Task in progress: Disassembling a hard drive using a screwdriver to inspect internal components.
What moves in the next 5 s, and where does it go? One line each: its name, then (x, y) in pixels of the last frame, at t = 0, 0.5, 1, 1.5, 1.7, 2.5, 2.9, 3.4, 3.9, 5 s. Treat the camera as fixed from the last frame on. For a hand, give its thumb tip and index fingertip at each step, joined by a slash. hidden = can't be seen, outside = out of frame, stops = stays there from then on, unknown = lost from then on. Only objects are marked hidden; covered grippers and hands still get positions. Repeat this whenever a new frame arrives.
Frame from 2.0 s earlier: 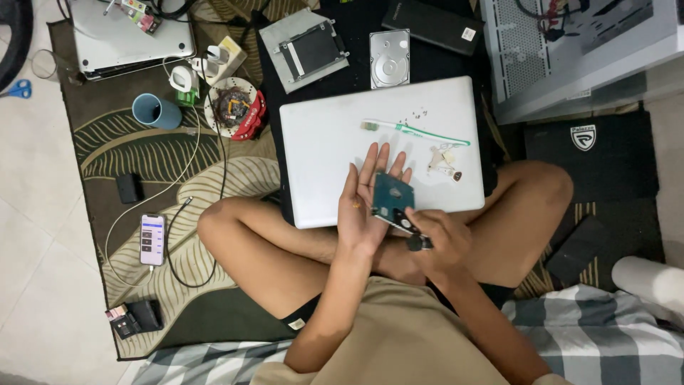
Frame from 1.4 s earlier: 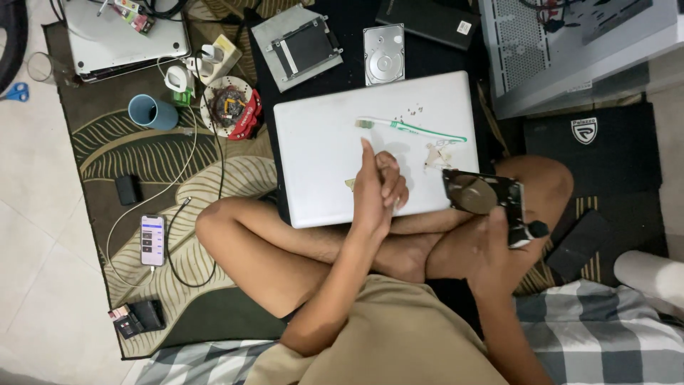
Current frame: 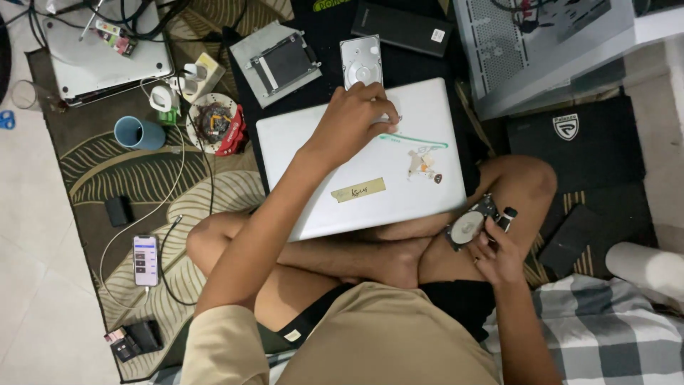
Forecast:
open hard drive with exposed platter: (471, 224) (467, 220) (467, 217) (453, 213) (384, 198) (323, 171) (324, 172) (327, 169) (323, 166) (330, 165)
black and white screwdriver: (504, 220) (503, 217) (503, 215) (498, 215) (437, 207) (383, 193) (357, 207) (353, 206) (375, 210) (396, 164)
left hand: (390, 126)/(389, 127) (397, 131)/(395, 130) (399, 115)/(400, 116) (397, 170)/(405, 161) (376, 211)/(375, 192) (325, 177)/(318, 166) (296, 172)/(315, 160) (290, 175)/(309, 167) (320, 175)/(315, 157) (324, 177)/(321, 145)
right hand: (491, 213)/(485, 238) (486, 214)/(484, 228) (489, 216)/(479, 221) (476, 212)/(478, 222) (411, 199)/(417, 203) (357, 188)/(359, 179) (342, 190)/(337, 166) (341, 189)/(337, 162) (351, 191)/(359, 190) (387, 172)/(444, 134)

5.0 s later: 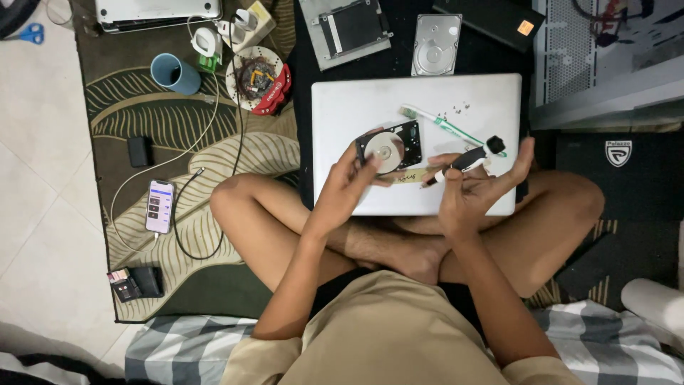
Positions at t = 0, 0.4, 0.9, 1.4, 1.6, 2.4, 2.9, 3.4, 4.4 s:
open hard drive with exposed platter: (389, 149) (401, 159) (408, 176) (404, 172) stops
black and white screwdriver: (464, 161) (468, 160) (464, 152) (450, 153) (447, 154) (419, 172) (421, 169) (419, 164) (417, 169)
left hand: (381, 161)/(382, 125) (411, 189)/(386, 123) (414, 206)/(398, 153) (409, 198)/(396, 145) (410, 196)/(397, 145) (407, 197)/(398, 147) (409, 196)/(399, 147) (400, 179)/(401, 147) (401, 179)/(402, 149)
right hand: (452, 168)/(527, 139) (461, 167)/(515, 134) (447, 158)/(515, 131) (436, 160)/(491, 131) (432, 162)/(487, 133) (401, 174)/(412, 154) (403, 178)/(421, 153) (408, 171)/(421, 148) (410, 173)/(416, 155)

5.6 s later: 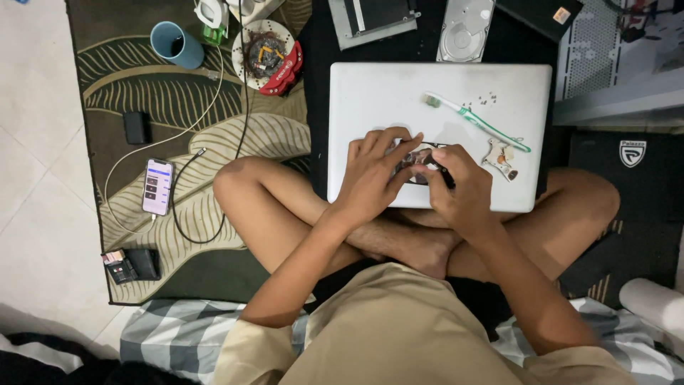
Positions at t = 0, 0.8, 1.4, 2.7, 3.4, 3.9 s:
black and white screwdriver: (438, 167) (439, 161) (438, 158) (436, 157) (438, 153) (441, 152)
right hand: (421, 164)/(434, 151) (429, 167)/(447, 146) (422, 163)/(442, 139) (425, 165)/(441, 144) (430, 163)/(445, 136) (425, 161)/(447, 127)

